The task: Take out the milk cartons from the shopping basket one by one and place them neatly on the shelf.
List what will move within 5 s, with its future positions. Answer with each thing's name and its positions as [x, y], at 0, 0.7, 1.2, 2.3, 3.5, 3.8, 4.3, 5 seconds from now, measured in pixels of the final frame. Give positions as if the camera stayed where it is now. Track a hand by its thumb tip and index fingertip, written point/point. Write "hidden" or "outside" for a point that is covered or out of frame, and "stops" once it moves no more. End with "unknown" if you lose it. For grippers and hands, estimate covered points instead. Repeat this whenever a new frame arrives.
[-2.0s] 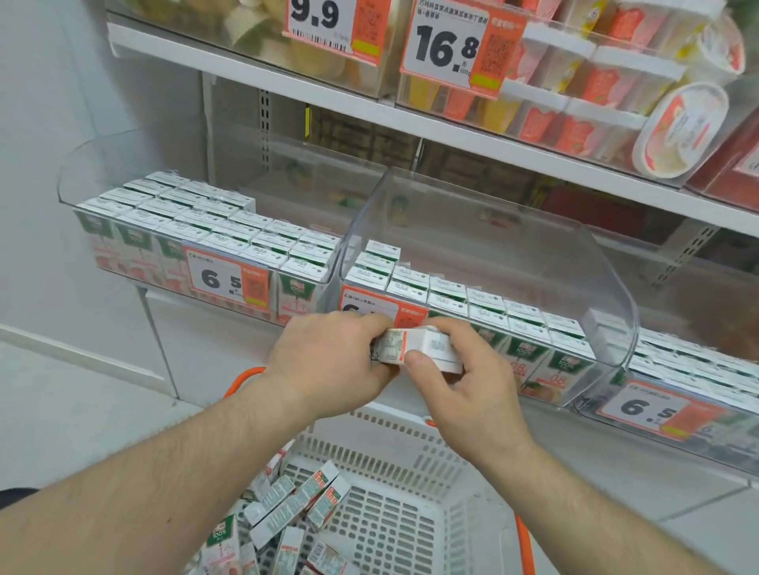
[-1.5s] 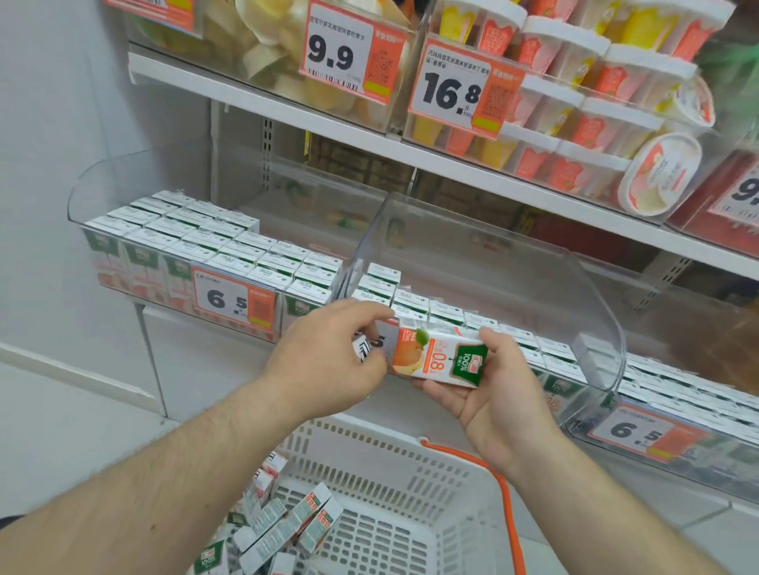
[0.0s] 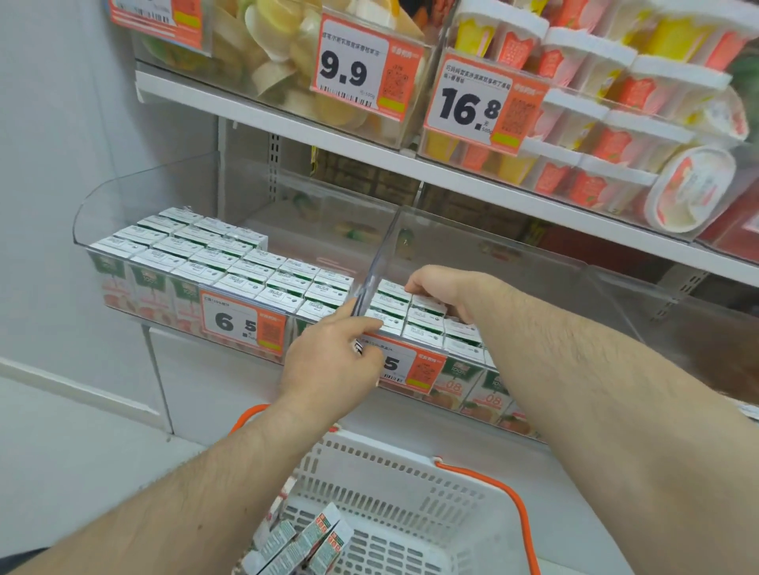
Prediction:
white and green carton with purple grape print: [357, 346] [438, 463] [485, 425] [607, 406] [627, 347] [621, 352] [619, 358] hidden
left hand: [372, 340]/[383, 313] [435, 390]/[442, 390] [430, 371]/[442, 389] [635, 438]/[610, 366] [644, 379]/[628, 353] [645, 378]/[627, 346] [659, 385]/[632, 345] [510, 471]/[515, 441]
right hand: [412, 297]/[406, 317] [466, 433]/[452, 444] [496, 439]/[497, 417] [629, 384]/[601, 389] [617, 325]/[609, 336] [620, 349]/[616, 362] [608, 340]/[616, 362] [529, 439]/[543, 469]

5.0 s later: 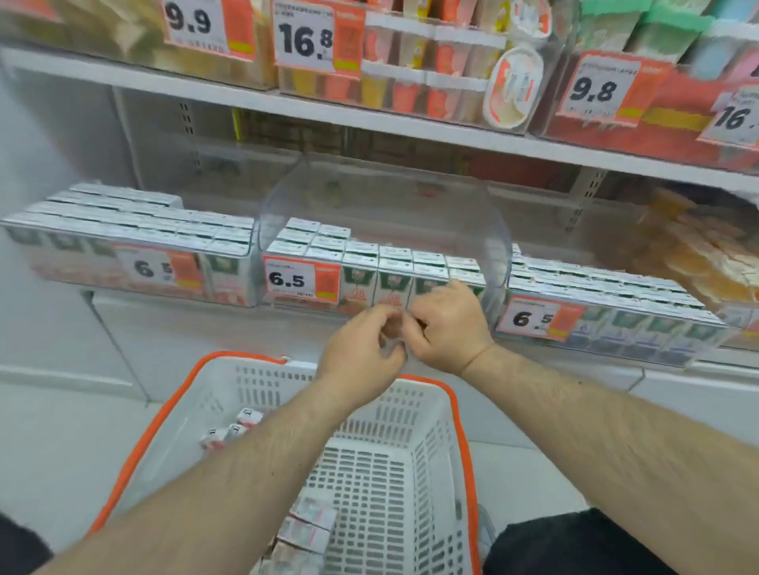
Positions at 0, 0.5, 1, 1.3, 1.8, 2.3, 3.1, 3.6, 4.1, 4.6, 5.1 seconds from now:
white and green carton with purple grape print: hidden hidden hidden [203, 513] [249, 439] [214, 324] [162, 345] [130, 292] [150, 270] [154, 266] [145, 274]
white and green carton with pink peach print: hidden [310, 505] [301, 494] [338, 512] [345, 454] [317, 346] [206, 269] [144, 193] [206, 185] [194, 206] [194, 203]
left hand: [401, 341]/[404, 319] [255, 486]/[245, 489] [192, 554]/[193, 516] [201, 510]/[217, 489] [260, 419]/[261, 425] [230, 294]/[240, 304] [228, 299]/[238, 262] [165, 229]/[156, 198] [142, 228]/[143, 230] [141, 230]/[143, 231] [114, 206]/[146, 215]
right hand: [409, 311]/[422, 333] [336, 481]/[343, 487] [325, 524]/[278, 492] [331, 537]/[329, 498] [350, 470]/[337, 428] [318, 366]/[310, 339] [205, 289]/[173, 185] [145, 199]/[130, 164] [200, 188]/[220, 170] [200, 206]/[207, 212] [175, 156]/[175, 161]

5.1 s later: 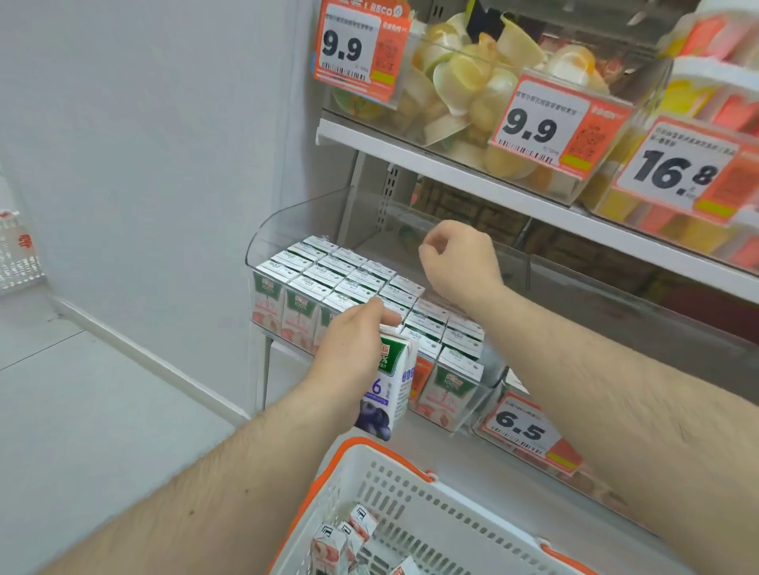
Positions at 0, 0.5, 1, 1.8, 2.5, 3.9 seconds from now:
white and green carton with purple grape print: [385, 385] [503, 460] outside outside hidden hidden
left hand: [378, 300]/[404, 316] [473, 341]/[512, 368] [758, 561]/outside outside outside outside
right hand: [426, 247]/[422, 252] [500, 462]/[506, 433] outside outside outside outside

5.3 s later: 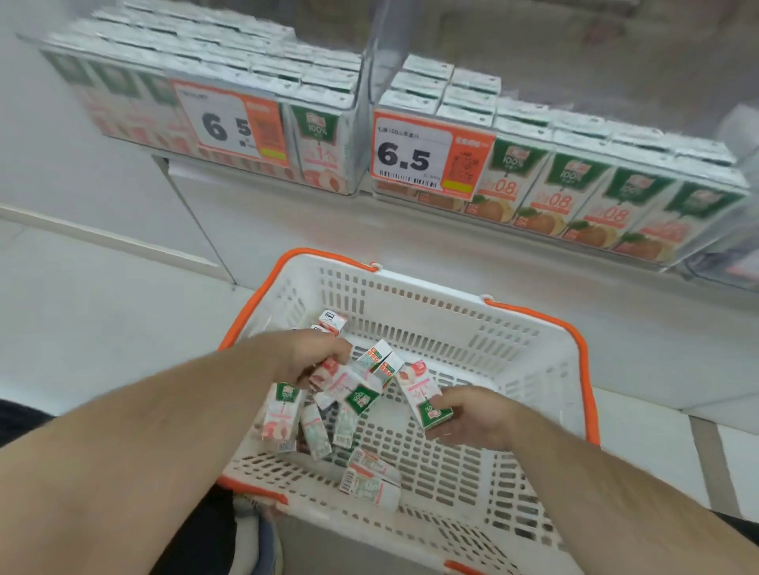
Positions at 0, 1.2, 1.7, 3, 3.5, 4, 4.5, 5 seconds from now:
white and green carton with pink peach print: [423, 395] [397, 140] [372, 110] outside [333, 51] [313, 50] stops
white and green carton with pink peach print: [346, 383] [280, 184] [231, 202] hidden [98, 140] [99, 107] [100, 62] [108, 59]
left hand: [338, 368]/[335, 363] [318, 221]/[384, 180] [288, 149]/[301, 171] [200, 48]/outside [253, 75]/[244, 76] [255, 71]/[243, 73] outside outside
right hand: [429, 407]/[421, 407] [409, 198]/[383, 162] [383, 172]/[406, 32] outside [297, 48]/[328, 52] [290, 45]/[305, 71] outside [170, 86]/[140, 28]

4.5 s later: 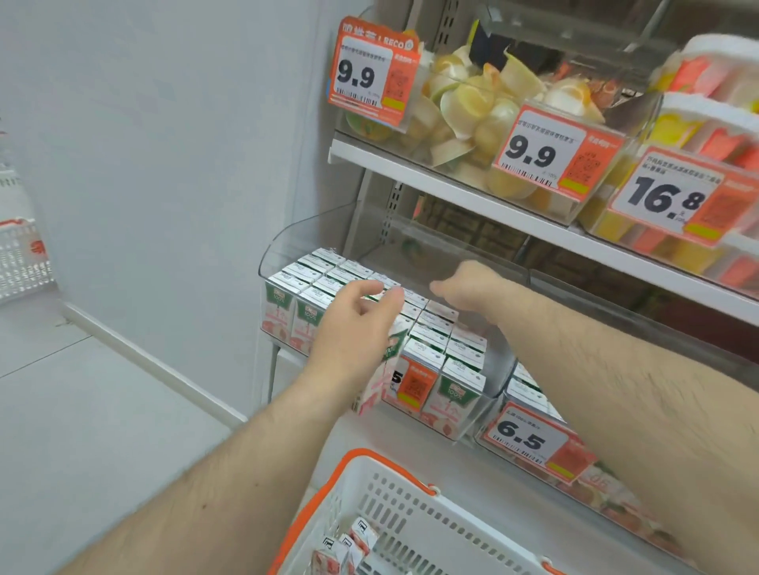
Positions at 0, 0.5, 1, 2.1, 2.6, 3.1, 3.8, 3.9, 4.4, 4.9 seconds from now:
white and green carton with pink peach print: [382, 368] [425, 399] [488, 283] [471, 324] stops
left hand: [397, 284]/[391, 286] [394, 281]/[427, 308] [448, 351]/[432, 304] [444, 356]/[424, 327] [444, 355]/[428, 328] [445, 355]/[431, 326] [442, 357]/[427, 328] [445, 358]/[428, 329] [412, 336]/[376, 285] [431, 353]/[421, 338]
right hand: [433, 281]/[448, 283] [422, 393]/[414, 354] [501, 294]/[507, 262] [438, 307]/[447, 320] [448, 300]/[443, 303] [463, 300]/[458, 304] [422, 265]/[435, 307] [419, 260]/[428, 323] [373, 243]/[390, 275] [436, 264]/[452, 299]

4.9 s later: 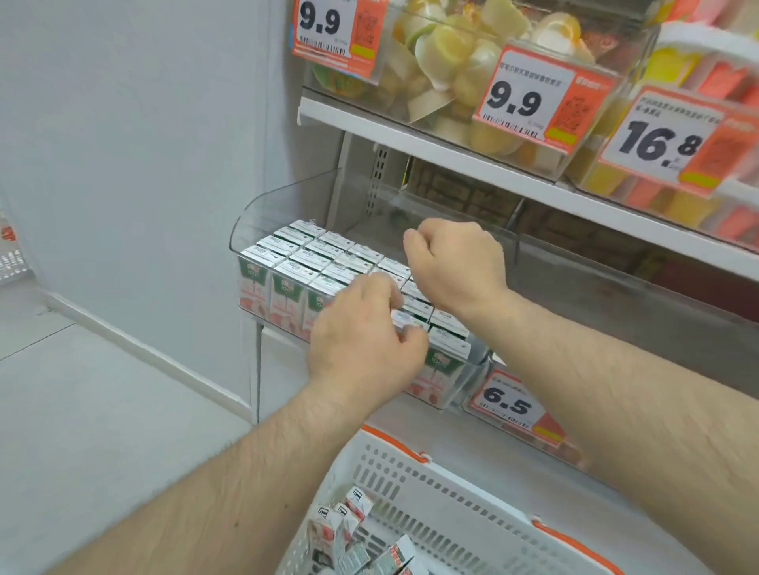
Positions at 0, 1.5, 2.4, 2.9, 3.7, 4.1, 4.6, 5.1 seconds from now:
white and green carton with pink peach print: [325, 530] hidden [379, 551] [412, 539] outside outside outside outside
white and green carton with orange fruit print: hidden outside outside outside [509, 427] [560, 450] [592, 444] [572, 403]
white and green carton with orange fruit print: hidden [407, 573] outside [509, 546] [590, 488] [555, 489] [604, 439] [631, 439]
left hand: [411, 320]/[399, 304] [336, 556]/[340, 525] [389, 515]/[389, 527] [479, 473]/[456, 498] [519, 452]/[526, 456] [565, 474]/[585, 494] [615, 495]/[607, 469] [607, 434]/[594, 426]
right hand: [415, 227]/[432, 263] outside outside outside/[506, 550] [591, 502]/[580, 402] [550, 495]/[555, 429] [578, 430]/[579, 434] [583, 452]/[651, 406]

